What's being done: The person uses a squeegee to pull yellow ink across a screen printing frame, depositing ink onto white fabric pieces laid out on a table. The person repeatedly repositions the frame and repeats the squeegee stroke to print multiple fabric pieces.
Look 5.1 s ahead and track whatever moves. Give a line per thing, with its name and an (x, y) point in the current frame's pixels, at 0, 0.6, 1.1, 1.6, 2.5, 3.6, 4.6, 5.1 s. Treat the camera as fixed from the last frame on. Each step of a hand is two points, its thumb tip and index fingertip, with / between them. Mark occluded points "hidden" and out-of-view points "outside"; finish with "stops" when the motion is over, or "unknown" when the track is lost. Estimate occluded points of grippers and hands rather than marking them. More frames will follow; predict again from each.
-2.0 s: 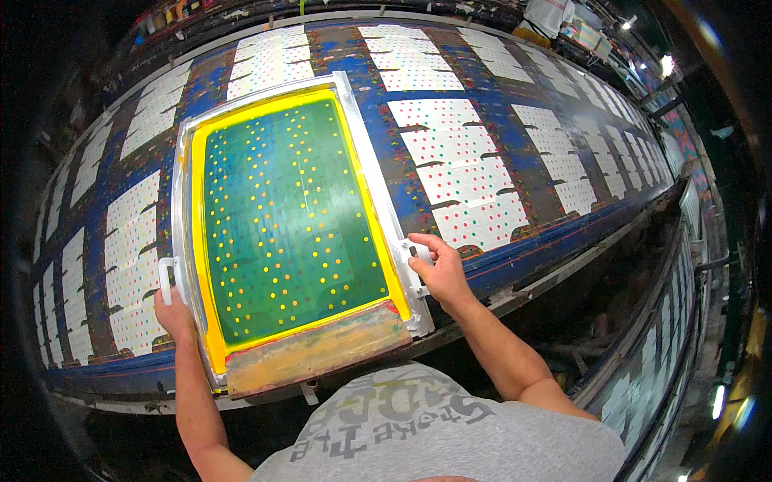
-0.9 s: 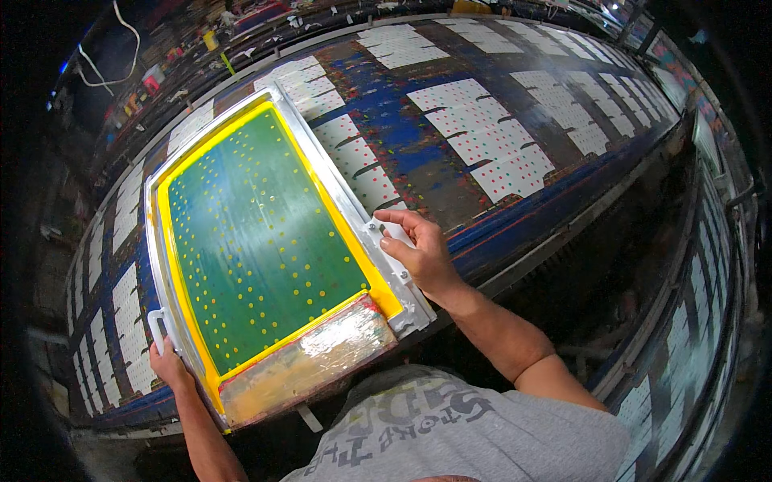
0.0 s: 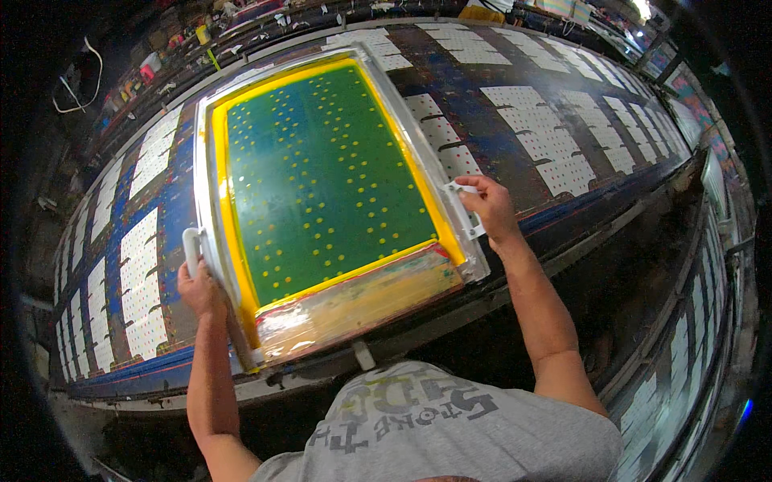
aluminum screen printing frame with green mesh: (323, 187) (328, 181) (333, 178) (341, 181) (338, 165) stops
white polka-dot fabric piece: (194, 151) (194, 151) (194, 151) (194, 151) (194, 151) (213, 146) (150, 141) (167, 157)
left hand: (201, 262)/(198, 257) (225, 250)/(224, 247) (238, 248)/(235, 246) (248, 248)/(243, 245) (166, 332)/(157, 314) (169, 362)/(166, 336) stops
right hand: (461, 194)/(456, 184) (482, 194)/(479, 183) (490, 187)/(487, 178) (497, 184)/(494, 173) (252, 194)/(258, 192) (241, 126)/(251, 120) (149, 109)/(149, 108) (154, 115)/(154, 115)

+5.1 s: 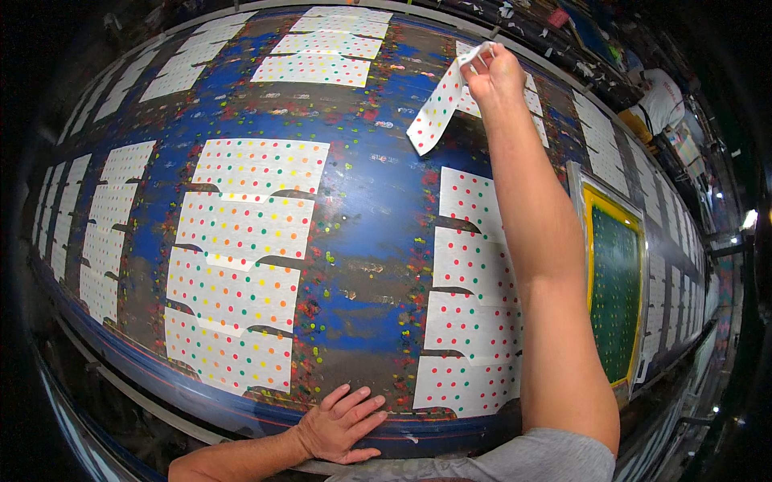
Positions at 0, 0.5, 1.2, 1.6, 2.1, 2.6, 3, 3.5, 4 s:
aluminum screen printing frame with green mesh: (613, 292) (613, 292) (613, 292) (613, 292) (613, 292) (613, 292) (597, 314) (604, 307) (606, 304)
wooden squeegee: (607, 408) (607, 408) (607, 408) (607, 408) (607, 408) (598, 409) (590, 402) (601, 397) (595, 383)
white polka-dot fabric piece: (442, 104) (468, 51) (489, 101) stops
left hand: (379, 452)/(383, 415) (378, 455)/(383, 416) (375, 447)/(374, 409) (371, 437)/(375, 403) (404, 414)/(408, 415) (545, 360)/(548, 336) (546, 336)/(538, 321) (553, 346)/(553, 326) (553, 346)/(551, 326)
right hand: (494, 43)/(489, 42) (527, 59)/(523, 59) (545, 120)/(544, 120) (584, 274)/(589, 264) (633, 363)/(637, 357) (606, 408)/(609, 399) (599, 410)/(601, 401) (610, 402)/(605, 391) (606, 390)/(604, 378)

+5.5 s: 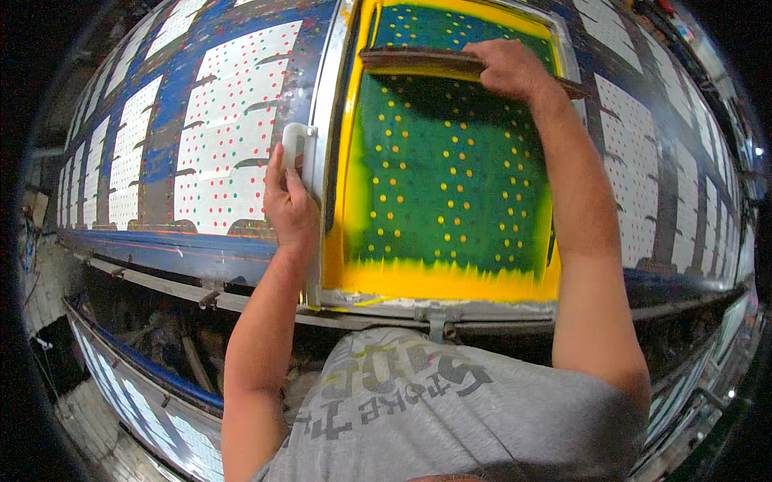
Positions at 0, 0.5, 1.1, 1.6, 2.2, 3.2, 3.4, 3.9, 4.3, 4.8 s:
aluminum screen printing frame with green mesh: (449, 151) (456, 145) (464, 150) (460, 138) (421, 107) (242, 144) (243, 146) (238, 146) (247, 142) (261, 141)
wooden squeegee: (470, 65) (464, 231) (447, 275) (238, 269) (238, 269) (238, 269) (238, 269) (238, 269) (237, 267) (234, 251)
left hand: (290, 169)/(280, 145) (301, 156)/(286, 133) (305, 154)/(296, 150) (299, 159)/(291, 158) (226, 137)/(226, 137) (151, 171)/(154, 170) (153, 176)/(156, 176) (153, 176)/(156, 177) (158, 155)/(159, 156) (169, 139)/(173, 130)
right hand: (488, 71)/(466, 55) (473, 246)/(455, 228) (439, 326)/(445, 288) (592, 224)/(604, 209) (618, 192)/(622, 169) (340, 200)/(353, 183) (343, 205)/(356, 188) (335, 217)/(348, 186) (241, 307)/(227, 281) (217, 266)/(206, 247)

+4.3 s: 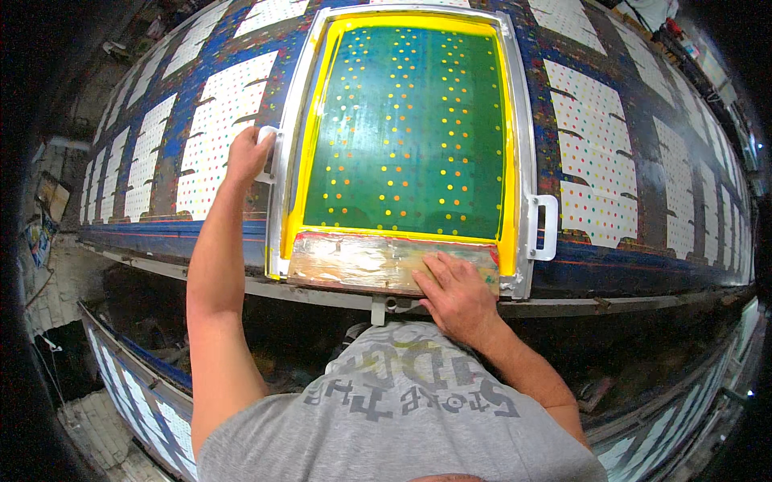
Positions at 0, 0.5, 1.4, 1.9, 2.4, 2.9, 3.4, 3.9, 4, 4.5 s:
wooden squeegee: (393, 265) (403, 246) (406, 251) (417, 70) (422, 15) (422, 54) (424, 185) (410, 256) (408, 256) (369, 230)
left hand: (274, 135)/(269, 139) (290, 120)/(290, 113) (288, 126)/(289, 118) (282, 136)/(285, 127) (279, 139)/(283, 129) (280, 135)/(284, 125) (284, 124)/(276, 112) (281, 138)/(273, 130) (276, 142)/(268, 136) (259, 147)/(249, 149)
right hand: (426, 303)/(417, 274) (413, 256)/(397, 235) (417, 257)/(393, 231) (426, 71)/(405, 58) (433, 15)/(417, 7) (434, 50)/(414, 42) (431, 189)/(409, 176) (404, 272)/(399, 260) (409, 287)/(396, 269) (526, 239)/(544, 211)

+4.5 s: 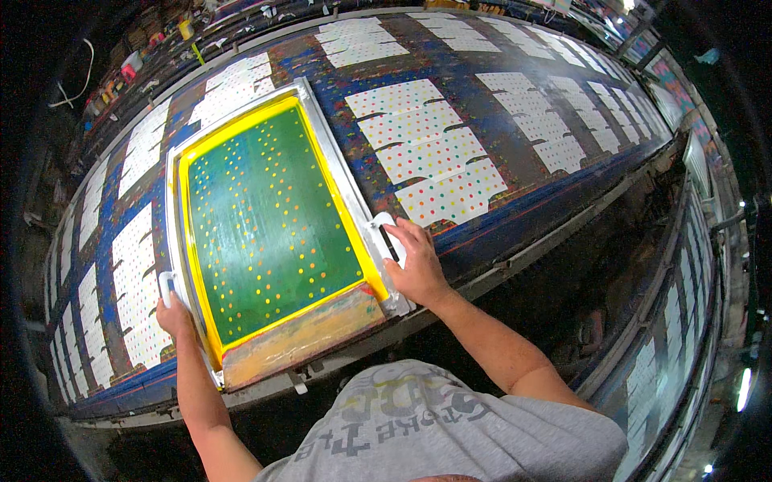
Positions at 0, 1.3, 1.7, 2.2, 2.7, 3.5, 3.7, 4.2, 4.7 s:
aluminum screen printing frame with green mesh: (271, 227) (444, 139) (526, 125) (547, 129) (550, 130) (536, 135) stops
wooden squeegee: (304, 337) (304, 337) (304, 337) (304, 337) (304, 337) (576, 195) (578, 189) (585, 191) (541, 134)
left hand: (171, 291)/(165, 295) (270, 204)/(267, 206) (429, 153)/(423, 155) (478, 150)/(474, 157) (485, 154)/(478, 157) (478, 136)/(465, 122) (476, 136)/(466, 123) (477, 130)/(470, 120) (478, 133)/(473, 124)
right hand: (387, 260)/(387, 228) (546, 159)/(540, 144) (585, 148)/(579, 144) (601, 152)/(595, 150) (604, 152)/(598, 150) (602, 191)/(594, 182) (596, 185)/(586, 176) (598, 187)/(585, 181) (554, 132)/(542, 125)

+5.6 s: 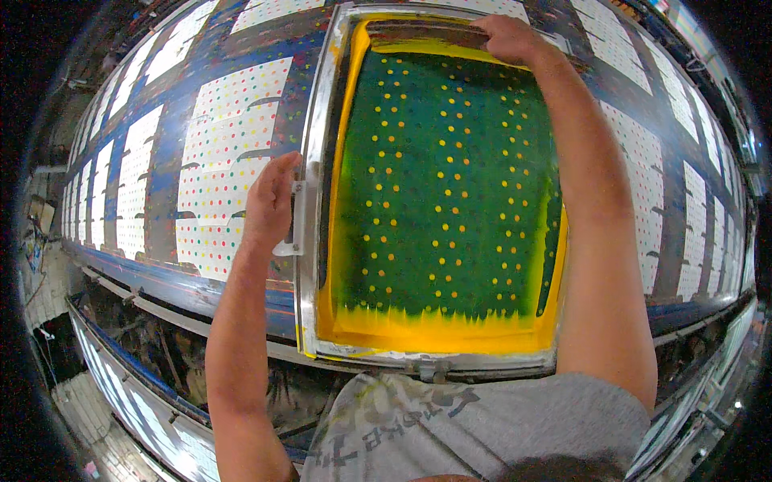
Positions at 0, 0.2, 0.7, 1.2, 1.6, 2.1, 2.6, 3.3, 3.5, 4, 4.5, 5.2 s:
aluminum screen printing frame with green mesh: (446, 187) (450, 190) (454, 200) (464, 182) (445, 166) (469, 195) (486, 198) (617, 219) (635, 231) (642, 236) (606, 214) (621, 227)
wooden squeegee: (470, 39) (475, 88) (470, 264) (451, 309) (436, 319) (563, 313) (563, 313) (563, 313) (563, 313) (563, 313) (575, 317) (609, 307)
left hand: (289, 172)/(295, 158) (287, 168)/(295, 152) (299, 149)/(305, 134) (300, 134)/(303, 119) (280, 170)/(270, 178) (272, 200)/(266, 198) (267, 198)/(269, 201) (456, 211)/(439, 208) (504, 222)/(492, 220) (528, 227)/(517, 229) (523, 220)/(502, 213) (548, 168)/(542, 152)
right hand: (488, 43)/(466, 30) (493, 92)/(468, 74) (477, 291)/(458, 275) (464, 351)/(444, 329) (511, 366)/(511, 354) (568, 307)/(576, 281) (592, 315)/(599, 289) (657, 292)/(658, 280) (666, 293)/(667, 281) (668, 298)/(670, 286) (624, 350)/(629, 336) (638, 330)/(631, 318)

